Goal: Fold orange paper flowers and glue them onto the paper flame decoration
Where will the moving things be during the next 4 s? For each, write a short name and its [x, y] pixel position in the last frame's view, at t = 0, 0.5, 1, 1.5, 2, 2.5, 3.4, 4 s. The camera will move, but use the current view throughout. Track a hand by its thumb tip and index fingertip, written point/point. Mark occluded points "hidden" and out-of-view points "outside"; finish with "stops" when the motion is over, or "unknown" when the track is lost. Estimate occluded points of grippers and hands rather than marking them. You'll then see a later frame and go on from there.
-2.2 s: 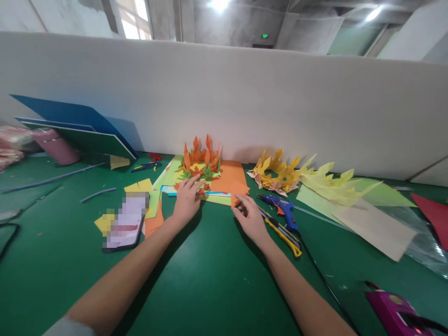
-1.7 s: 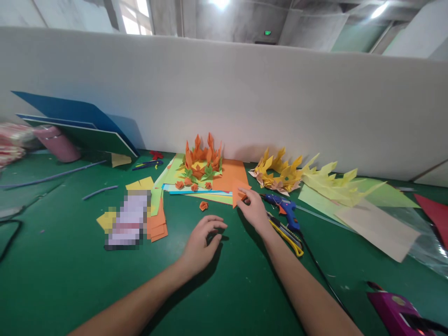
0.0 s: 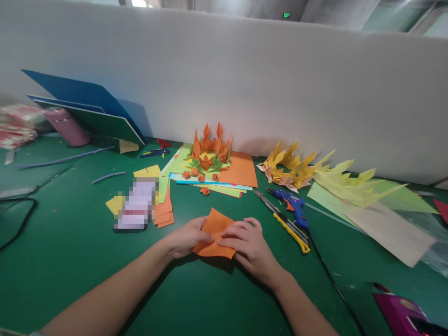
orange paper square: [216, 234] [224, 234] [227, 227] [234, 232] [234, 233] [234, 233] [217, 224] [216, 217]
left hand: [220, 244]/[224, 228] [228, 225]/[232, 240] [225, 220]/[226, 226] [234, 229]/[232, 231] [230, 227]/[227, 230] [227, 226]/[225, 229] [206, 219]/[203, 220] [203, 211]/[203, 213]
right hand: [233, 242]/[216, 245] [228, 228]/[229, 232] [233, 228]/[248, 208] [228, 230]/[226, 226] [229, 232]/[227, 225] [229, 232]/[227, 226] [211, 222]/[211, 222] [206, 217]/[205, 217]

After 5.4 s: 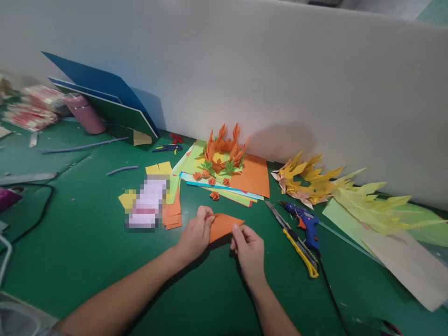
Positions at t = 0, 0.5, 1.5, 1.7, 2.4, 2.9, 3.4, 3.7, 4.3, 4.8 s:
orange paper square: [222, 226] [220, 224] [227, 227] [230, 225] [220, 228] [211, 221] [216, 219] [220, 219] [219, 220] [218, 226]
left hand: [210, 216]/[211, 219] [206, 214]/[207, 215] [230, 231]/[221, 218] [235, 238]/[224, 216] [223, 239]/[211, 222] [206, 229]/[200, 213] [203, 222]/[195, 207] [200, 218]/[196, 207] [200, 227]/[204, 215] [191, 227]/[202, 226]
right hand: [232, 224]/[234, 246] [259, 217]/[248, 225] [224, 230]/[227, 245] [228, 226]/[229, 241] [220, 230]/[226, 244] [220, 231]/[230, 247] [229, 227]/[237, 243] [231, 226]/[237, 242] [229, 229]/[236, 245] [229, 231]/[233, 213]

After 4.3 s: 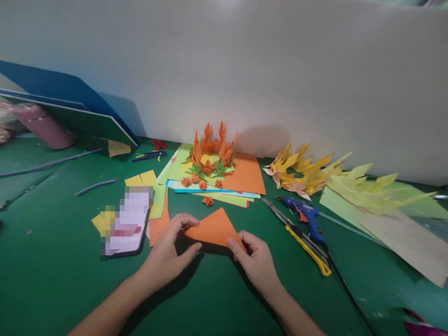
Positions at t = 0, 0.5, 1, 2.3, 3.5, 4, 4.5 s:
orange paper square: [216, 230] [216, 237] [215, 237] [214, 233] [218, 251] [217, 253] [219, 250]
left hand: [195, 242]/[198, 227] [184, 244]/[197, 241] [205, 251]/[208, 234] [203, 238]/[200, 234] [206, 245]/[209, 244] [208, 248]/[210, 240] [206, 243]/[210, 242]
right hand: [229, 238]/[239, 256] [229, 241]/[230, 219] [220, 250]/[222, 222] [223, 248]/[227, 219] [224, 252]/[223, 247] [224, 252]/[224, 242] [225, 254]/[227, 242]

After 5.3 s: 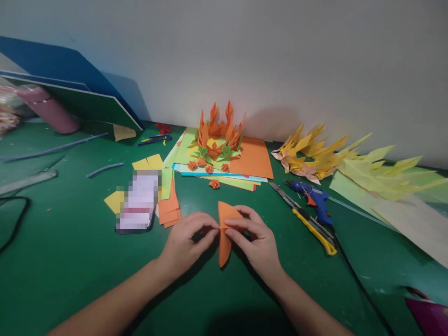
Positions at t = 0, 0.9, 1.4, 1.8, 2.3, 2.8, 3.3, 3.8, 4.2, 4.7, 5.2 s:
orange paper square: [225, 231] [223, 242] [225, 245] [226, 246] [221, 237] [222, 241] [225, 243] [221, 235] stops
left hand: [214, 228]/[217, 232] [219, 232]/[221, 240] [219, 232]/[219, 240] [219, 232]/[220, 236] [219, 229]/[217, 231] [222, 234]/[220, 237] [228, 238]/[221, 243] [225, 231]/[217, 227] [226, 232]/[220, 232] [223, 230]/[215, 220] [224, 233]/[222, 225]
right hand: [228, 228]/[225, 223] [227, 232]/[222, 239] [226, 233]/[224, 241] [226, 229]/[224, 235] [225, 229]/[223, 231] [227, 231]/[225, 234] [226, 228]/[225, 235] [226, 227]/[226, 216] [226, 226]/[224, 228] stops

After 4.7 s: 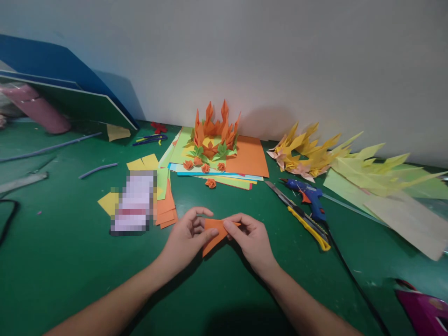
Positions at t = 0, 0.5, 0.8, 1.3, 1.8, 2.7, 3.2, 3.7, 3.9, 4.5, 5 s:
left hand: [219, 229]/[212, 219] [220, 232]/[218, 225] [224, 236]/[218, 224] [219, 230]/[219, 224] [217, 240]/[221, 217] [206, 255]/[220, 215] [218, 228]/[215, 218] [219, 230]/[216, 220] [218, 227]/[216, 221] [222, 225]/[219, 225] [225, 223]/[222, 229]
right hand: [224, 222]/[224, 228] [222, 221]/[222, 225] [221, 224]/[222, 217] [227, 224]/[225, 224] [232, 218]/[229, 222] [225, 225]/[226, 217] [225, 225]/[225, 215] [227, 224]/[227, 214] [228, 222]/[228, 217] [228, 228]/[225, 228] [226, 225]/[223, 228]

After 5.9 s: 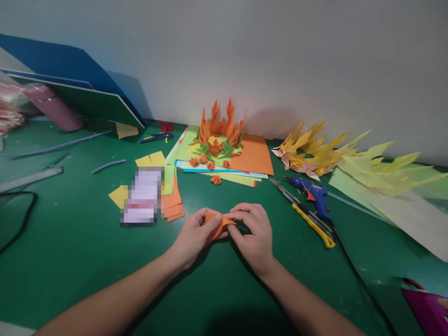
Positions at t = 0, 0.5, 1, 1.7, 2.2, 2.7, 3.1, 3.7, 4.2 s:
left hand: [228, 213]/[222, 220] [230, 220]/[223, 219] [223, 216]/[217, 213] [226, 222]/[221, 212] [227, 222]/[222, 212] [225, 218]/[220, 213] [228, 219]/[224, 214] stops

